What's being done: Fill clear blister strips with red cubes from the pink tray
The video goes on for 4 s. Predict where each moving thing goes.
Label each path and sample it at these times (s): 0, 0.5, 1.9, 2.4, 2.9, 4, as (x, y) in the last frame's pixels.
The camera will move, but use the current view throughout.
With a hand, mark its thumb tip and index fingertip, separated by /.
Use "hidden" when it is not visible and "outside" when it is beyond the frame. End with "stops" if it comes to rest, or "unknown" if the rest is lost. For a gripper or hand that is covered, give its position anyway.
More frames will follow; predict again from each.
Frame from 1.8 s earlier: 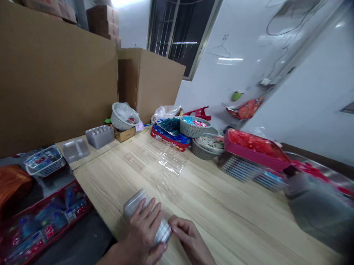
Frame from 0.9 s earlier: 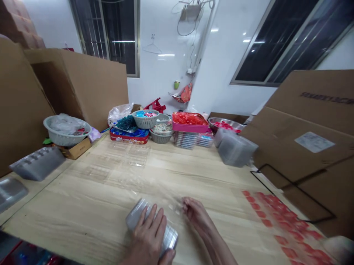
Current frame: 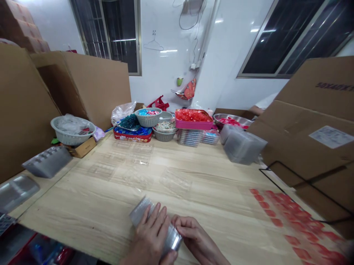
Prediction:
stack of clear blister strips: (155, 225) (156, 224) hidden hidden (139, 218) (150, 223)
clear blister strip: (176, 181) (176, 181) (164, 159) (160, 158) stops
clear blister strip: hidden hidden hidden hidden (160, 193) (154, 181)
right hand: (177, 228)/(180, 234) (176, 221)/(180, 232) (174, 167)/(169, 159) (167, 207)/(168, 211) (184, 196)/(189, 204) (166, 219)/(169, 226)

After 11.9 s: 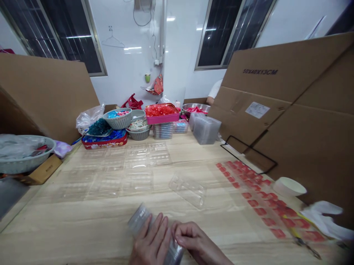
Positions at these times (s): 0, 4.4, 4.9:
right hand: (177, 239)/(181, 246) (166, 189)/(163, 187) unknown

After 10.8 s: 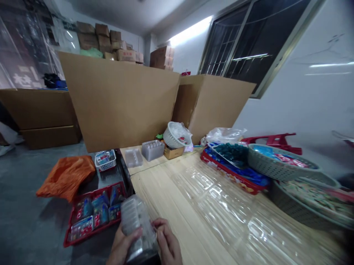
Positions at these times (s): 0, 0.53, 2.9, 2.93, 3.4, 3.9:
stack of clear blister strips: (138, 230) (135, 225) hidden hidden hidden (156, 262)
clear blister strip: (148, 225) (164, 194) hidden hidden hidden hidden
right hand: (160, 231)/(155, 237) (183, 207)/(185, 206) (160, 219)/(160, 210) (156, 224)/(157, 216) unknown

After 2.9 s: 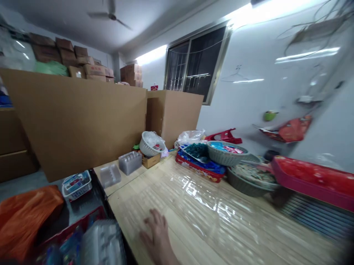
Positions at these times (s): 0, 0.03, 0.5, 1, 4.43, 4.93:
right hand: (141, 236)/(141, 226) (137, 243)/(137, 234) unknown

